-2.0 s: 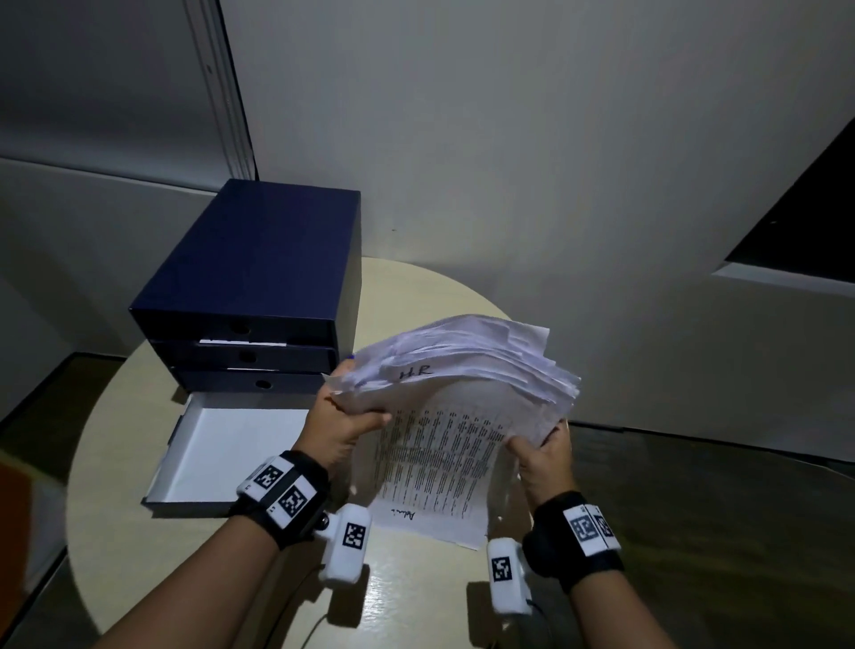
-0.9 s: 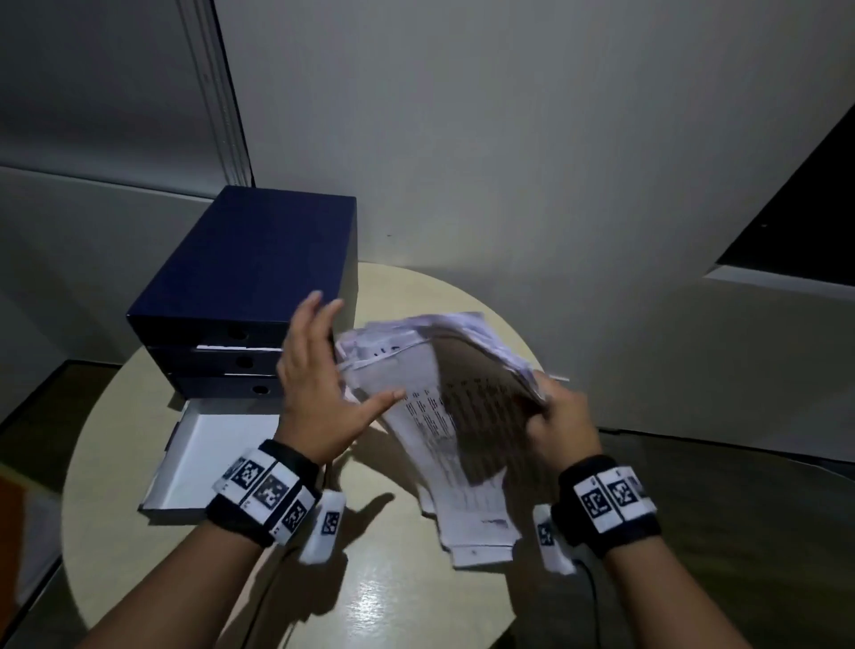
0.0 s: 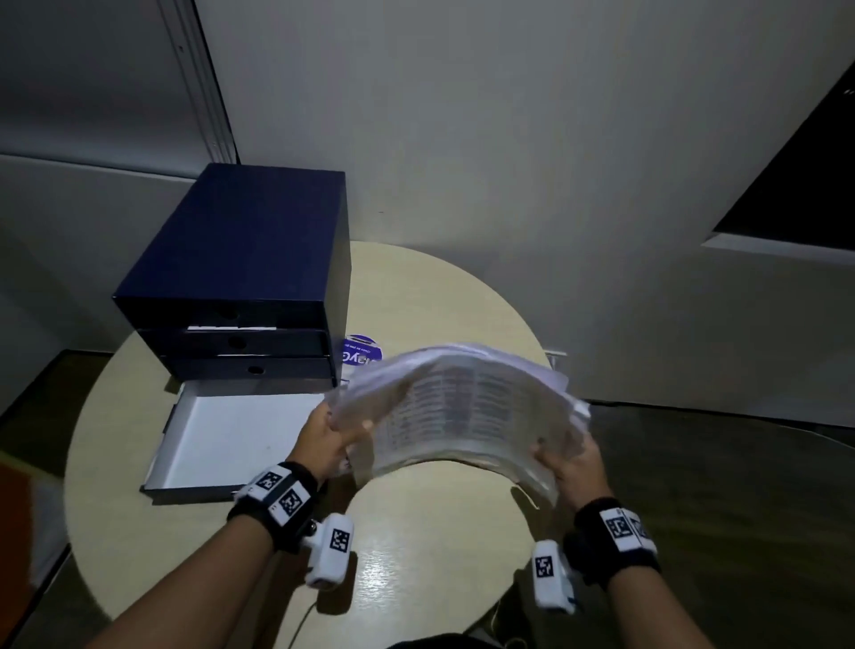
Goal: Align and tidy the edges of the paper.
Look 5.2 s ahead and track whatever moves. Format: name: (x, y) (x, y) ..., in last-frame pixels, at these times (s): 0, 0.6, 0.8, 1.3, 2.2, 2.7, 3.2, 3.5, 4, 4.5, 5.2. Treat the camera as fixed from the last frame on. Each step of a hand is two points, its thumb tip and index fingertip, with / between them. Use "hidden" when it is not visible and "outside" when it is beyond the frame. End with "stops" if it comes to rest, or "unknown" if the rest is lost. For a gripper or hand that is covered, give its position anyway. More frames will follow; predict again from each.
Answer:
stack of printed white papers: (458, 412) (461, 433) (455, 447) (452, 426) (450, 432) (446, 434) (450, 440) (464, 400) (444, 388) (443, 401) (437, 397)
left hand: (376, 425)/(369, 394) (358, 435)/(372, 411) (360, 426)/(368, 417) (358, 415)/(358, 394) (354, 434)/(351, 398) (349, 387)/(356, 392) (345, 380)/(356, 389) (452, 394)/(447, 344) (385, 361)/(374, 331) (393, 388)/(368, 352) (390, 386)/(368, 355)
right hand: (534, 447)/(544, 417) (547, 462)/(554, 433) (532, 461)/(541, 443) (531, 447)/(540, 423) (535, 463)/(549, 430) (540, 414)/(544, 416) (534, 442)/(542, 424) (527, 370)/(496, 336) (501, 385)/(502, 357) (501, 424)/(513, 379) (490, 435)/(505, 397)

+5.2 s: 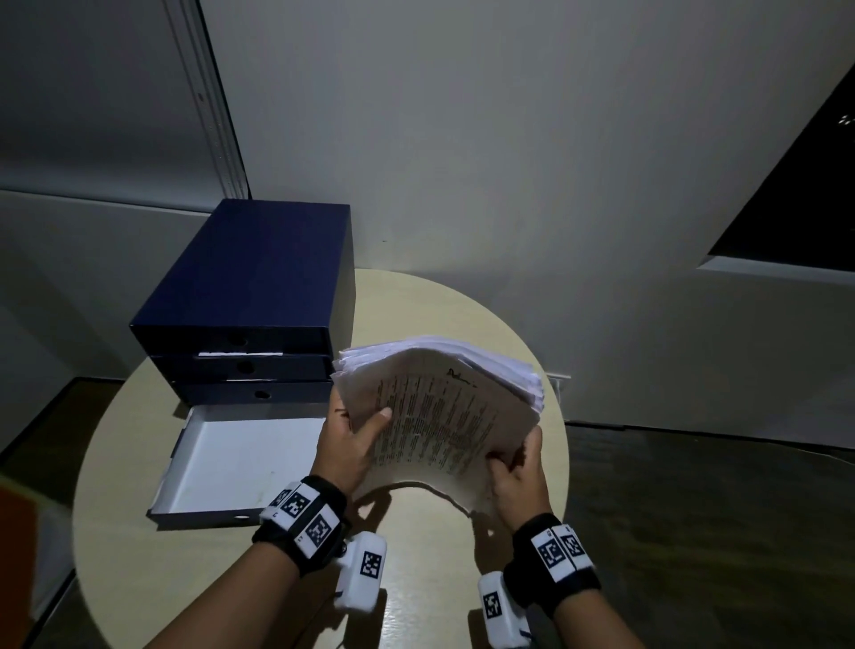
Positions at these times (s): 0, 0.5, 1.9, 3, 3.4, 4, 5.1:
stack of printed white papers: (437, 419) (435, 419) (445, 429) (453, 439) (449, 440) (456, 452) (457, 447)
left hand: (391, 408)/(370, 378) (377, 371)/(365, 354) (388, 414)/(381, 376) (394, 390)/(391, 331) (362, 415)/(362, 397) (368, 449)/(358, 423) (357, 392)/(362, 397)
right hand: (490, 457)/(504, 419) (496, 366)/(510, 361) (493, 436)/(511, 420) (522, 426)/(499, 404) (557, 437)/(618, 387) (543, 481)/(546, 451) (541, 426)/(565, 420)

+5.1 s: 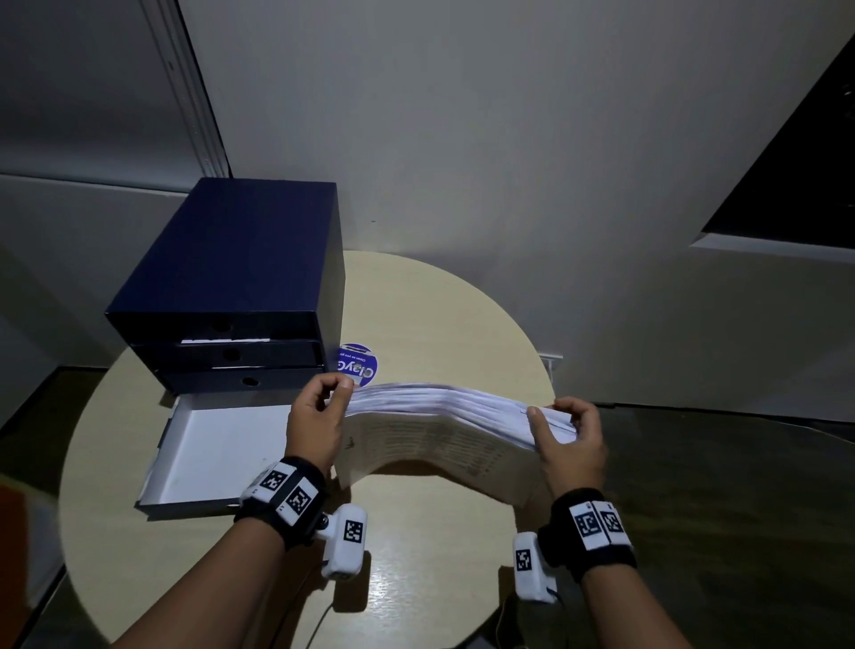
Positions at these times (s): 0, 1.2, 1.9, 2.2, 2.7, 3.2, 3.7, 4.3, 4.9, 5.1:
stack of printed white papers: (450, 432) (436, 424) (435, 419) (446, 423) (443, 404) (441, 412) (445, 413) (450, 406) stops
left hand: (348, 379)/(353, 383) (358, 427)/(350, 411) (364, 414)/(342, 390) (374, 413)/(351, 360) (377, 380)/(383, 350) (385, 404)/(362, 364) (377, 408)/(361, 351) (389, 373)/(374, 333) (376, 381)/(377, 344) (375, 371)/(385, 342)
right hand: (535, 409)/(559, 403) (518, 449)/(543, 421) (507, 448)/(543, 402) (542, 391)/(529, 377) (512, 358)/(599, 299) (493, 421)/(509, 384) (503, 428)/(528, 381) (503, 400)/(523, 361) (520, 413)/(537, 371) (514, 409)/(527, 362)

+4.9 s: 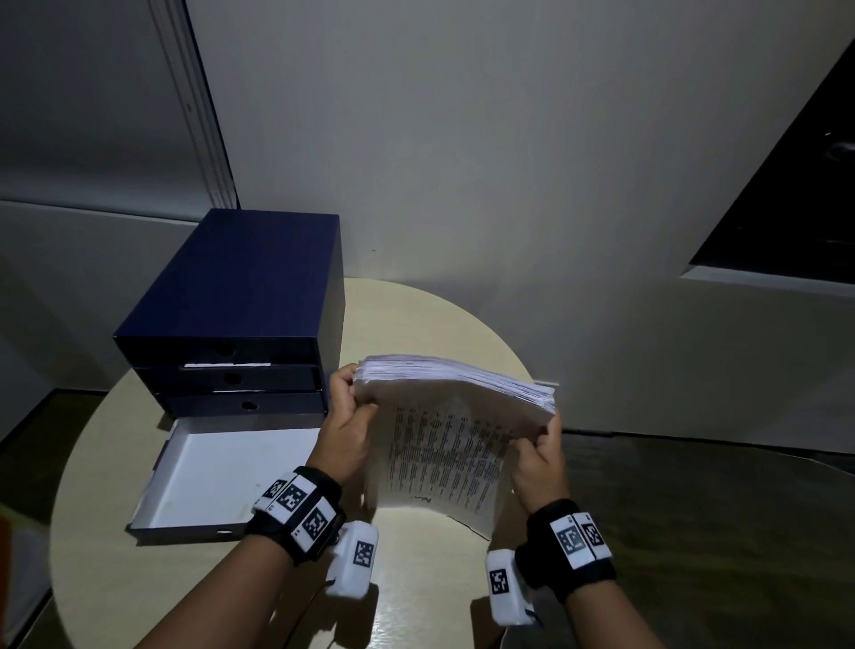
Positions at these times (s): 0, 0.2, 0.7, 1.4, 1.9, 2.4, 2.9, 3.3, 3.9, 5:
stack of printed white papers: (449, 436) (448, 436) (441, 430) (441, 429) (436, 439) (447, 451) (448, 456) (453, 465) (454, 462) (446, 424)
left hand: (374, 404)/(375, 369) (373, 395)/(383, 367) (380, 372)/(373, 360) (378, 399)/(372, 371) (406, 398)/(423, 354) (348, 422)/(349, 398) (367, 471)/(368, 450) (373, 430)/(368, 428) (370, 429)/(362, 418) (390, 389)/(381, 362)
right hand: (514, 439)/(530, 396) (507, 434)/(519, 388) (508, 376)/(517, 373) (494, 422)/(514, 387) (486, 413)/(461, 378) (542, 447)/(572, 409) (519, 487)/(531, 468) (549, 451)/(555, 451) (544, 460)/(560, 445) (500, 407)/(508, 382)

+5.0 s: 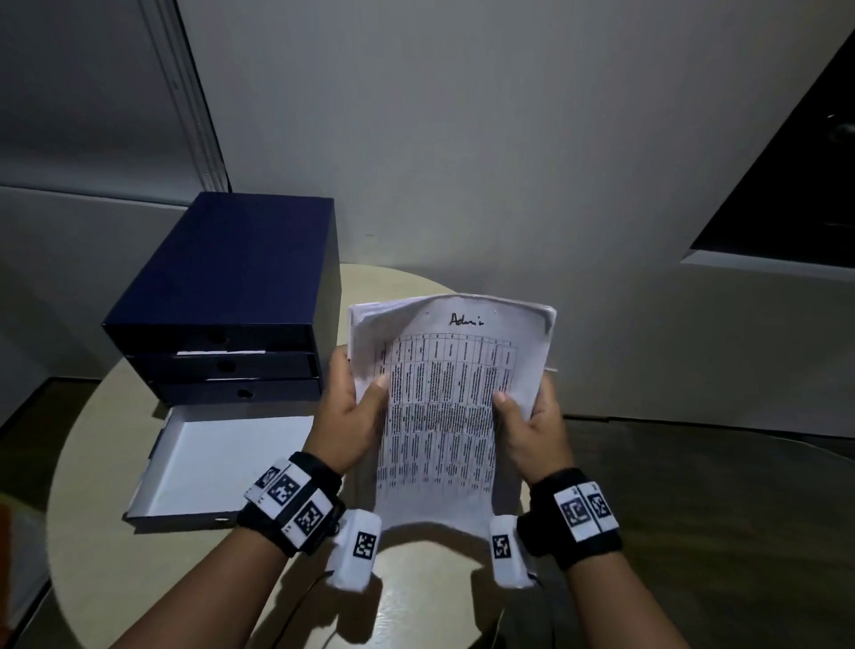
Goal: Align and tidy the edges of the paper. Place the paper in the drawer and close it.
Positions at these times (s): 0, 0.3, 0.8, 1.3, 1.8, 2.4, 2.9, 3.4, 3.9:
stack of printed white papers: (444, 412) (438, 421) (448, 405) (430, 418) (437, 393) (426, 426) (420, 420) (417, 421) (433, 372)
left hand: (386, 377)/(377, 350) (386, 415)/(368, 374) (388, 393)/(376, 353) (366, 411)/(374, 371) (371, 391)/(361, 348) (369, 429)/(354, 391) (353, 350)/(357, 352) (358, 419)/(351, 384) (332, 459)/(328, 438)
right hand: (499, 394)/(508, 369) (487, 443)/(505, 401) (345, 412)/(364, 336) (441, 413)/(455, 342) (488, 387)/(505, 360) (475, 443)/(500, 399) (495, 363)/(497, 366) (472, 438)/(500, 398) (508, 346)/(515, 338)

